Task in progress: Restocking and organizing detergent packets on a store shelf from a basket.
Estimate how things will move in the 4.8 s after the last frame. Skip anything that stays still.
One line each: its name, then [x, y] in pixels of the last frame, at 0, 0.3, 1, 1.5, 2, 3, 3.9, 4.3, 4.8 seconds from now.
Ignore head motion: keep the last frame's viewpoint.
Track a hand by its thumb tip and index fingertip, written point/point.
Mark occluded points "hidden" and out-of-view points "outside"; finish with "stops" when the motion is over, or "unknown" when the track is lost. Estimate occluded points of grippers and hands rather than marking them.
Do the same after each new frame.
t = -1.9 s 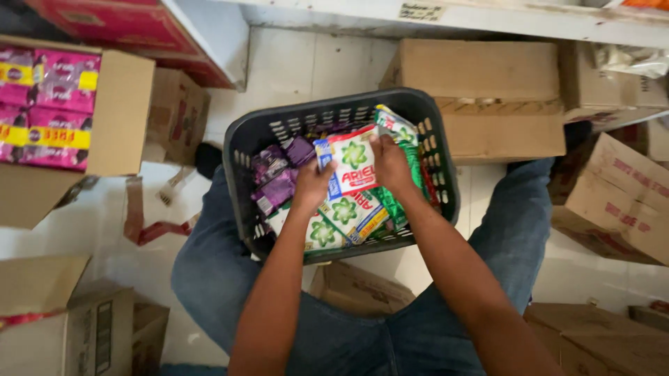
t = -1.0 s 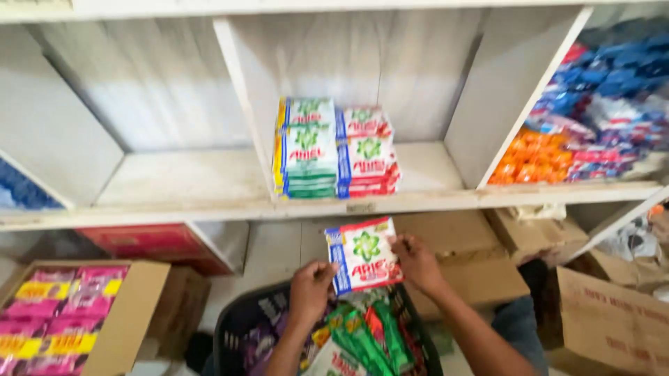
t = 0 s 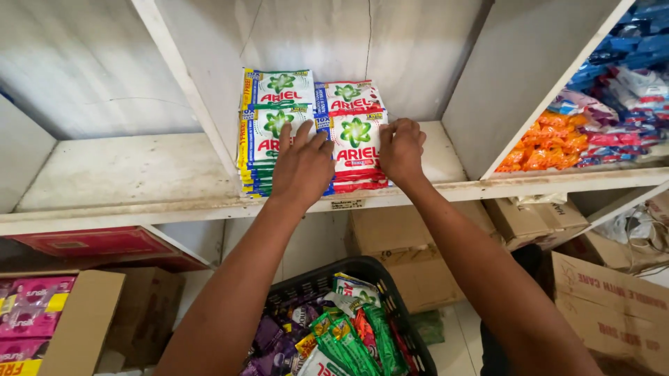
green and white Ariel packet: [322, 366] [322, 366] [322, 366] outside outside [338, 333] [335, 328] [318, 258] [294, 84]
left hand: [329, 159]/[327, 144] [330, 158]/[326, 142] [287, 345]/[282, 339] [313, 362]/[305, 358] [335, 362]/[328, 351] [321, 344]/[312, 341] [313, 332]/[308, 336] [283, 249]/[280, 251] [266, 83]/[262, 70]
right hand: [383, 128]/[391, 126] [387, 123]/[398, 105] [366, 351]/[366, 347] [356, 350]/[356, 342] [331, 372]/[325, 337] [361, 327]/[369, 322] [364, 319]/[374, 324] [356, 244]/[363, 255] [325, 94]/[336, 76]

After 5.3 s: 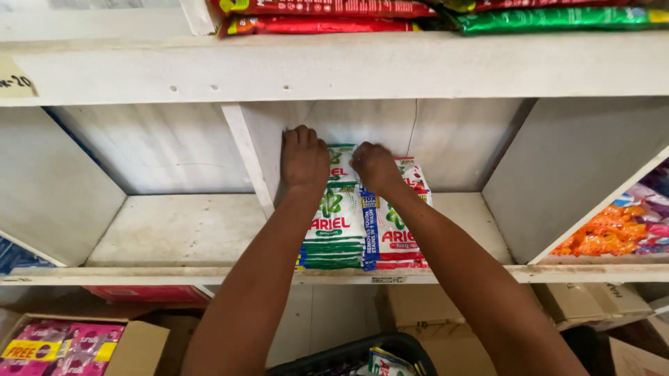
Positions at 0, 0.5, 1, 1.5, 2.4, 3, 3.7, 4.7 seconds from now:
green and white Ariel packet: [338, 164] [315, 181] stops
green and white Ariel packet: outside outside outside outside outside outside outside [364, 310]
left hand: [318, 154]/[311, 143] [343, 280]/[344, 270] outside outside outside outside outside [336, 354]/[327, 325]
right hand: [351, 161]/[356, 159] [384, 270]/[375, 265] outside outside outside outside outside [401, 313]/[395, 287]

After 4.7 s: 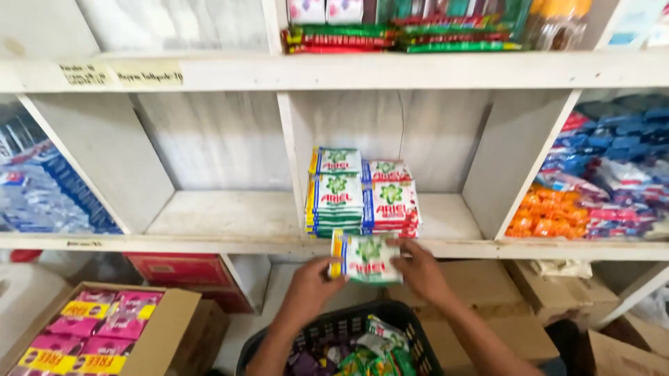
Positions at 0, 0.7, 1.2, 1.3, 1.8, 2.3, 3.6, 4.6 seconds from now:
green and white Ariel packet: [366, 258] [338, 162] [336, 163] [335, 163] [339, 170] stops
green and white Ariel packet: [387, 332] [387, 332] [387, 332] [387, 332] [387, 332] [387, 332] [381, 331] [374, 345]
left hand: [345, 279]/[339, 263] [324, 180]/[322, 179] [321, 184]/[319, 183] [320, 184]/[319, 182] [361, 336]/[353, 327] [367, 362]/[363, 355] [368, 341]/[370, 340] [372, 353]/[372, 351]
right hand: [394, 260]/[390, 244] [356, 166]/[353, 157] [347, 173]/[347, 157] [346, 171]/[347, 156] [387, 345]/[381, 344] outside/[380, 368] [387, 336]/[386, 335] [380, 336]/[384, 330]

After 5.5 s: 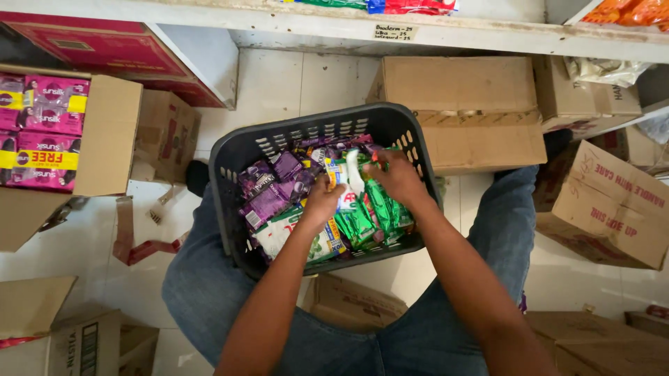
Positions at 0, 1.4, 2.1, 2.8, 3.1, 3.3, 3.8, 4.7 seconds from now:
green and white Ariel packet: [348, 178] [353, 170] [366, 57] outside outside outside outside hidden
left hand: [343, 185]/[339, 179] [341, 174]/[339, 165] [341, 47]/[337, 38] outside outside outside [342, 132]/[343, 122] [315, 204]/[310, 202]
right hand: [368, 166]/[377, 155] [367, 161]/[363, 159] [387, 47]/[386, 49] outside outside outside [381, 127]/[368, 132] [357, 212]/[356, 207]

